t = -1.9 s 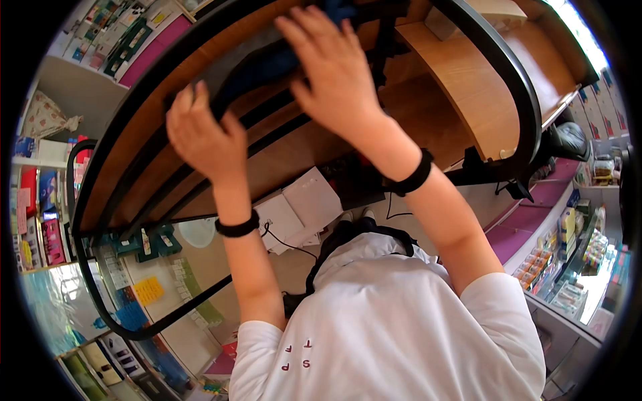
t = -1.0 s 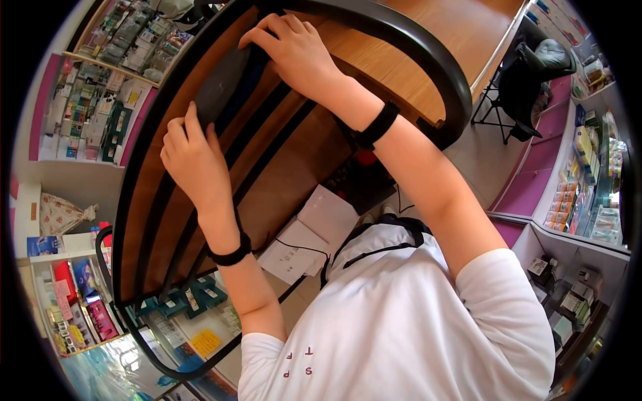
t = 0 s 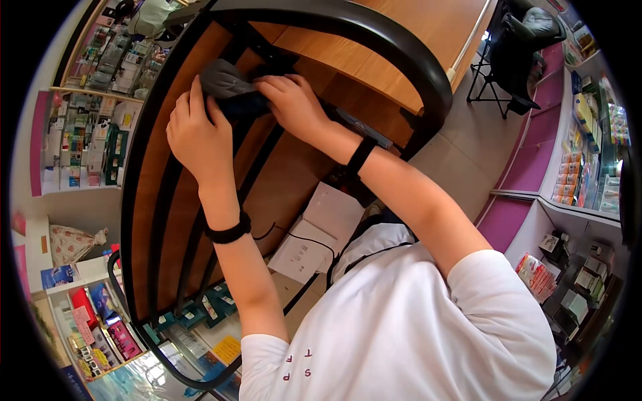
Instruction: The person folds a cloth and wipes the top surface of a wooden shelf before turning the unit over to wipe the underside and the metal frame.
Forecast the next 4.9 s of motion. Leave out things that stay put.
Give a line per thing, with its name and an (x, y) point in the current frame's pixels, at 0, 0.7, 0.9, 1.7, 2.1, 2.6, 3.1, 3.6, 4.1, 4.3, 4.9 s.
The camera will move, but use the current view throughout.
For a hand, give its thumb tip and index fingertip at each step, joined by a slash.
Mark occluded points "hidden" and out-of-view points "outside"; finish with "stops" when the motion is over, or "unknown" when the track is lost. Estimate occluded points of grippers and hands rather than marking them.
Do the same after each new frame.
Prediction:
grey and blue cloth: (231, 88) (237, 55) (210, 97) (212, 123) (247, 75) (246, 83) (164, 183) (164, 251) (199, 206) (209, 180) (276, 124)
left hand: (208, 92)/(198, 73) (222, 67)/(214, 51) (193, 119)/(183, 102) (188, 142)/(175, 123) (219, 77)/(211, 59) (219, 87)/(207, 66) (162, 210)/(149, 203) (172, 270)/(165, 269) (194, 231)/(186, 228) (202, 208)/(193, 204) (245, 130)/(240, 115)
right hand: (270, 98)/(253, 85) (248, 84)/(245, 63) (231, 118)/(220, 95) (266, 109)/(245, 104) (301, 99)/(284, 85) (307, 110)/(288, 98) (178, 154)/(165, 156) (174, 233)/(161, 239) (233, 185)/(205, 190) (250, 156)/(221, 158) (334, 141)/(315, 130)

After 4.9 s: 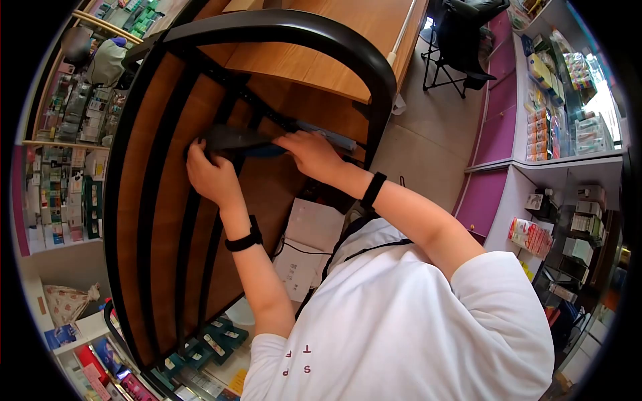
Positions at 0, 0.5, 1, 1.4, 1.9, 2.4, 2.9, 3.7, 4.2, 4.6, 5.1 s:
grey and blue cloth: (239, 142) (325, 141) (384, 101) (398, 106) (391, 147) (367, 169) (246, 145) (226, 185) (230, 177) (231, 175) (219, 215)
left hand: (210, 153)/(203, 139) (302, 129)/(304, 116) (319, 105)/(301, 105) (375, 115)/(396, 111) (375, 149)/(385, 149) (351, 164)/(359, 154) (236, 174)/(233, 160) (224, 212)/(214, 207) (225, 201)/(216, 199) (226, 203)/(217, 201) (215, 242)/(208, 237)
right hand: (296, 148)/(276, 141) (355, 171)/(342, 159) (447, 117)/(447, 86) (399, 123)/(406, 90) (393, 155)/(394, 127) (371, 191)/(373, 175) (268, 133)/(253, 111) (244, 161)/(224, 167) (247, 151)/(230, 149) (247, 149)/(231, 148) (238, 191)/(217, 191)

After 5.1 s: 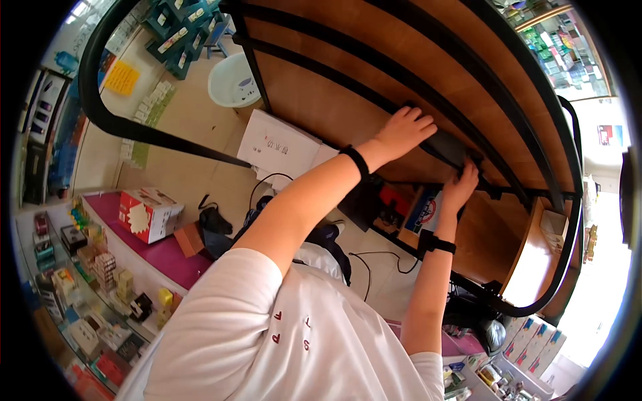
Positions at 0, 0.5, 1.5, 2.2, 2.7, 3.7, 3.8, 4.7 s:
grey and blue cloth: (446, 148) (302, 62) (233, 73) (349, 118) (350, 102) (266, 60) (280, 63) (446, 162)
left hand: (420, 131)/(430, 126) (277, 57)/(283, 44) (236, 96)/(227, 95) (327, 142)/(322, 135) (324, 97)/(322, 90) (262, 67)/(270, 57) (273, 71)/(283, 63) (422, 158)/(428, 151)
right hand: (456, 171)/(466, 153) (316, 79)/(318, 62) (244, 48)/(225, 43) (373, 110)/(358, 95) (382, 117)/(375, 100) (296, 69)/(292, 48) (310, 77)/(309, 55) (470, 181)/(478, 171)

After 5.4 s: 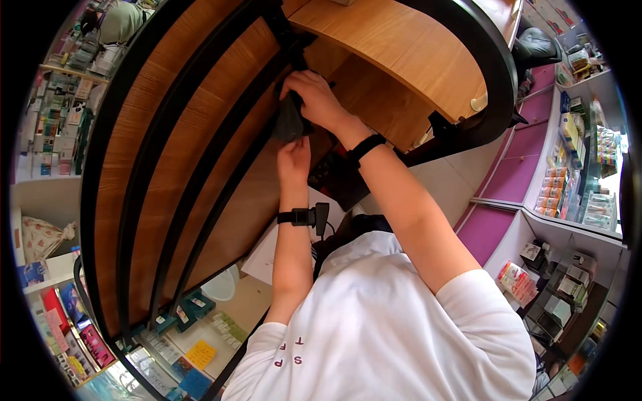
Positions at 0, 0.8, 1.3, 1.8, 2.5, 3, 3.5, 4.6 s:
grey and blue cloth: (288, 118) (309, 164) (430, 175) (464, 148) (444, 165) (449, 141) (459, 101) (463, 82)
left hand: (294, 137)/(289, 126) (292, 179)/(285, 172) (409, 174)/(414, 164) (457, 157)/(473, 152) (438, 176)/(450, 173) (460, 153)/(465, 146) (461, 107)/(460, 100) (449, 89)/(447, 76)
right hand: (303, 96)/(286, 93) (335, 157)/(323, 144) (442, 190)/(444, 169) (440, 168)/(460, 140) (437, 168)/(451, 150) (433, 154)/(433, 138) (461, 107)/(460, 87) (479, 90)/(473, 74)

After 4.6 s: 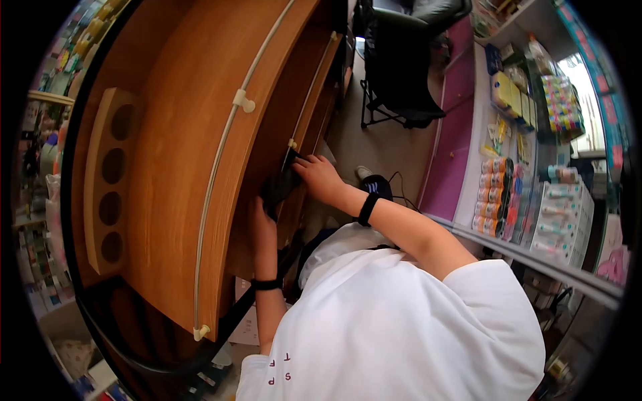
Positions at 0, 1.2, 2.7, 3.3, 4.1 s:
grey and blue cloth: (280, 186) (303, 112) (308, 105) (307, 88) (319, 61)
left hand: (264, 208)/(259, 192) (296, 138)/(291, 133) (296, 122)/(284, 118) (287, 88)/(283, 79) (303, 57)/(304, 48)
right hand: (308, 177)/(294, 162) (321, 95)/(303, 88) (330, 97)/(314, 83) (337, 94)/(323, 77) (342, 68)/(334, 53)

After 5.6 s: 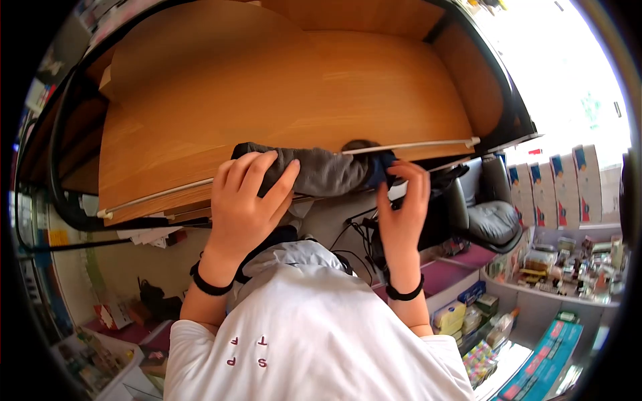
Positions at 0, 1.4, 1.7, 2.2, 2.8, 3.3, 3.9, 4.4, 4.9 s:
grey and blue cloth: (316, 170) (374, 171) (380, 165) (400, 162) (441, 159) (463, 156) (499, 163) (501, 151) (509, 138)
left hand: (274, 183)/(297, 163) (348, 164)/(361, 149) (351, 163)/(369, 148) (376, 168)/(398, 151) (422, 155)/(441, 144) (454, 148)/(470, 139) (478, 153)/(494, 149) (490, 154)/(504, 153) (503, 154)/(512, 143)
right hand: (387, 182)/(392, 167) (387, 194)/(405, 171) (387, 190)/(412, 156) (415, 186)/(429, 155) (448, 176)/(459, 157) (459, 177)/(470, 162) (506, 179)/(516, 168) (502, 157)/(506, 142) (516, 136)/(514, 123)

